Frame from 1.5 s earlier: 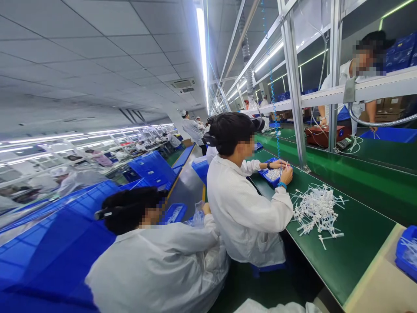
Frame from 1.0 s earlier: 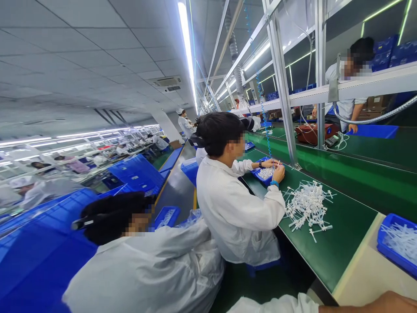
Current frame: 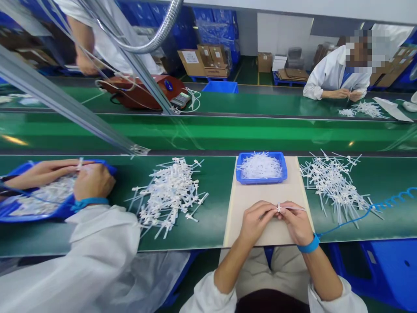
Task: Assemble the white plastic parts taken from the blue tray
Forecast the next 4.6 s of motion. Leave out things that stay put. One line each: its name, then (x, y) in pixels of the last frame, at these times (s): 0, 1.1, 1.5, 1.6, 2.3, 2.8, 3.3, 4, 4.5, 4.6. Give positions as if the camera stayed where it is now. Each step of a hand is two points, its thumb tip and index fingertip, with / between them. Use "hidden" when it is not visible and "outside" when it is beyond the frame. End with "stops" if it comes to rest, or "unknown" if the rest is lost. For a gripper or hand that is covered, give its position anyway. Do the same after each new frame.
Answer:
white plastic connector with tubes: (279, 209) (279, 210) (278, 209) (279, 210) (279, 209) (280, 210) (279, 210) (308, 196) hidden hidden
left hand: (275, 210)/(278, 212) (275, 211)/(278, 213) (275, 211)/(279, 213) (275, 211)/(279, 213) (276, 210)/(277, 212) (277, 210)/(278, 213) (276, 211)/(277, 213) (272, 210)/(267, 193) (272, 208)/(271, 195) (272, 208)/(271, 195)
right hand: (278, 209)/(278, 208) (280, 211)/(279, 210) (279, 211)/(278, 211) (279, 211)/(277, 212) (279, 210)/(278, 210) (281, 210)/(279, 210) (278, 212)/(278, 211) (311, 197)/(308, 196) (351, 182)/(361, 173) (331, 182)/(339, 170)

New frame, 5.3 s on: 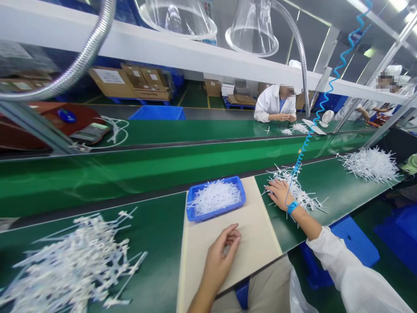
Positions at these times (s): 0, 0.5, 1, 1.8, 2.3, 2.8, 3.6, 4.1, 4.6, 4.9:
pile of assembled white plastic parts: (291, 189) (304, 187) (305, 191) stops
thin translucent plastic tube: hidden (267, 190) (268, 190) (253, 177) (252, 181) (244, 194) hidden hidden (245, 190) (238, 202)
left hand: (237, 236)/(238, 227) (236, 236)/(237, 227) (236, 234)/(236, 226) (213, 271)/(218, 258) (197, 269)/(201, 257) (134, 268)/(121, 257) (156, 283)/(148, 269) (125, 277)/(39, 287) (113, 266)/(46, 271) (117, 243)/(82, 224)
right hand: (270, 193)/(265, 189) (284, 188)/(281, 185) (273, 188)/(273, 185) (253, 184)/(251, 178) (254, 191)/(247, 183) (252, 194)/(245, 194) (254, 197)/(252, 199) (252, 188)/(249, 187) (247, 192)/(243, 193) (240, 204)/(237, 209)

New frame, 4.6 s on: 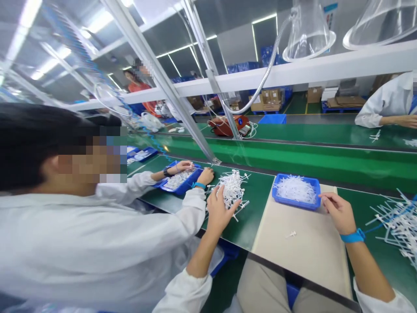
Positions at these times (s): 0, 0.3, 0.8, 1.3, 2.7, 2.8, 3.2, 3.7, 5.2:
thin translucent plastic tube: (321, 196) (310, 204) hidden hidden (285, 222) (285, 220) (287, 222) (300, 207) (293, 221)
white plastic connector with stem: (293, 234) (293, 234) (290, 234) (291, 237) (292, 230) (292, 230) (293, 229) (316, 216) (304, 225)
handful of white plastic connectors: hidden (234, 180) (236, 180) (236, 176) (229, 163) (230, 165) (231, 172) (261, 207) (256, 214)
left hand: (237, 199)/(223, 185) (240, 189)/(234, 172) (238, 187)/(235, 176) (236, 179)/(238, 172) (236, 164)/(232, 165) unknown
right hand: (323, 197)/(319, 197) (312, 205)/(308, 209) (290, 238)/(286, 236) (293, 236)/(291, 241) (294, 229)/(292, 233) (294, 229)/(292, 233) (294, 229)/(293, 232) (316, 218)/(315, 219) (303, 227)/(302, 226)

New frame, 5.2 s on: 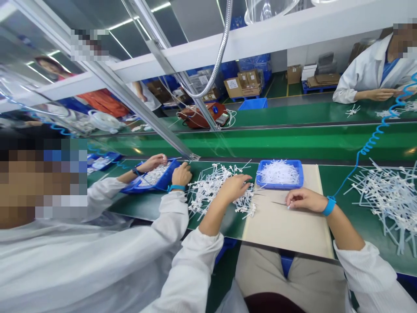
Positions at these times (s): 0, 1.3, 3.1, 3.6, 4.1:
thin translucent plastic tube: (279, 203) (279, 202) hidden hidden (315, 173)
white plastic connector with stem: (290, 205) (287, 203) hidden hidden (299, 178)
white plastic connector with stem: hidden (231, 162) (286, 203) stops
left hand: (248, 183)/(252, 179) (234, 161)/(229, 160) (286, 174)/(287, 167) (272, 169)/(278, 165) (280, 171)/(280, 173)
right hand: (288, 208)/(288, 207) (291, 206)/(282, 199) unknown

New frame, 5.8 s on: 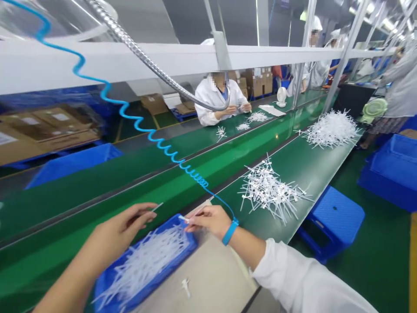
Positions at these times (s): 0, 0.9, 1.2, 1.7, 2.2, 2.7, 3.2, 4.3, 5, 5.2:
thin translucent plastic tube: hidden (185, 240) (191, 237) (182, 239) (179, 240) (190, 237) (194, 242) (201, 224) hidden hidden
white plastic connector with stem: (187, 221) (170, 258) (174, 258) (168, 262) (166, 262) (169, 262) (169, 263) (182, 245) hidden hidden
white plastic connector with stem: (186, 285) (186, 285) (186, 285) (186, 285) (186, 285) (186, 285) (186, 285) (186, 285) (201, 279) (196, 281)
thin translucent plastic tube: (157, 207) (157, 268) (158, 273) (156, 273) (156, 274) (155, 277) (151, 282) (170, 260) hidden hidden
left hand: (157, 213)/(156, 212) (164, 269)/(167, 264) (160, 269)/(167, 267) (162, 270)/(164, 270) (162, 269)/(166, 269) (158, 272)/(166, 270) (154, 274)/(168, 269) (157, 280)/(157, 263) (193, 286)/(203, 276) (187, 289)/(195, 283)
right hand: (184, 223)/(186, 220) (166, 264)/(171, 252) (168, 264)/(177, 254) (164, 265)/(175, 254) (163, 266)/(173, 255) (171, 262)/(177, 257) (173, 263)/(178, 255) (187, 241)/(194, 235) (235, 215)/(237, 206) (219, 245)/(220, 236)

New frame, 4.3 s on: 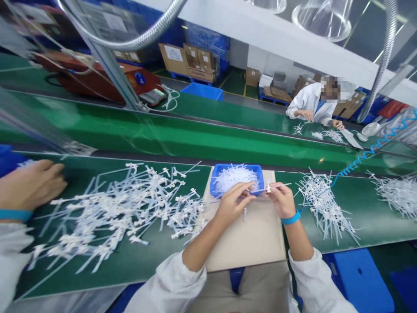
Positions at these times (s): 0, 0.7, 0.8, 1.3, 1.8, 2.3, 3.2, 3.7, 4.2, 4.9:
white plastic connector with stem: (245, 212) (247, 218) (248, 217) (254, 213) (260, 214) (259, 216) (261, 215) stops
thin translucent plastic tube: hidden hidden hidden hidden hidden hidden hidden hidden (241, 171) (248, 209)
left hand: (252, 196)/(255, 187) (243, 218)/(251, 217) (244, 216)/(250, 217) (257, 219)/(255, 220) (235, 173)/(241, 169) (236, 174)/(236, 175) (236, 169)/(235, 171) (236, 172)/(238, 174) (238, 171)/(237, 173) (249, 211)/(247, 208)
right hand: (271, 189)/(270, 189) (298, 199)/(296, 194) (279, 209)/(276, 203) (256, 218)/(249, 213) (263, 212)/(254, 213) (263, 213)/(253, 214) (265, 212)/(256, 213) (265, 213)/(257, 213) (265, 213)/(258, 213) (266, 214)/(262, 211)

